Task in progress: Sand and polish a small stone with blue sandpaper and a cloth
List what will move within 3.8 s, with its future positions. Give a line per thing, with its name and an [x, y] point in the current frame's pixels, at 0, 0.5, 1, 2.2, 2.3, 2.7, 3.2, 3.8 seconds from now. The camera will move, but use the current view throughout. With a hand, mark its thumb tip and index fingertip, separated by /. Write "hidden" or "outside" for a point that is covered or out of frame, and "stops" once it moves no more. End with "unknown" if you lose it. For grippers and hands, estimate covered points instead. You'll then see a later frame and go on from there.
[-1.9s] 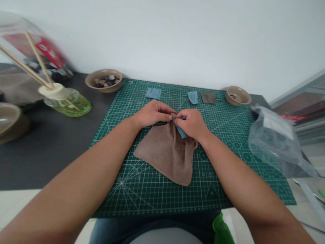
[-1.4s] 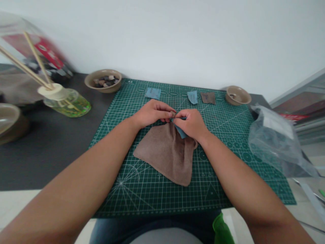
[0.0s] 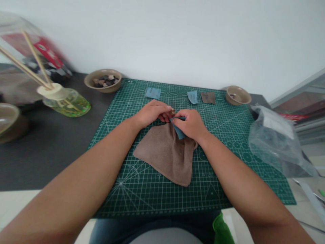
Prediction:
left hand: [173, 109]/[172, 117] [173, 111]/[173, 118] [173, 114]/[173, 118] [171, 117]/[175, 116] [171, 116]/[175, 116] [173, 116]/[174, 115] stops

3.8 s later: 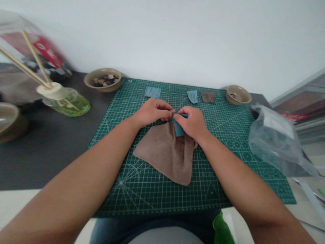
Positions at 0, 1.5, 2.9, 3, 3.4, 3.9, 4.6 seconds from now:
right hand: [174, 115]/[176, 119] [173, 114]/[176, 118] [173, 116]/[174, 122] [173, 117]/[174, 122] [171, 116]/[175, 122] [172, 118]/[174, 123] [171, 121]/[176, 123]

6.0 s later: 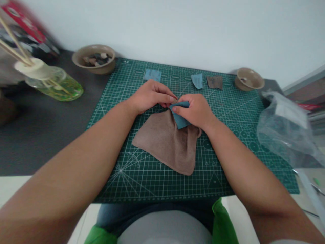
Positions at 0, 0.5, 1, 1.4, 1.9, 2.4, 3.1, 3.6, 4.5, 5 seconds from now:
left hand: [174, 103]/[178, 101] [174, 104]/[177, 101] [174, 104]/[178, 101] [174, 102]/[177, 101] [174, 100]/[177, 100] [174, 102]/[178, 102] [173, 102]/[176, 101] [173, 106]/[171, 98] stops

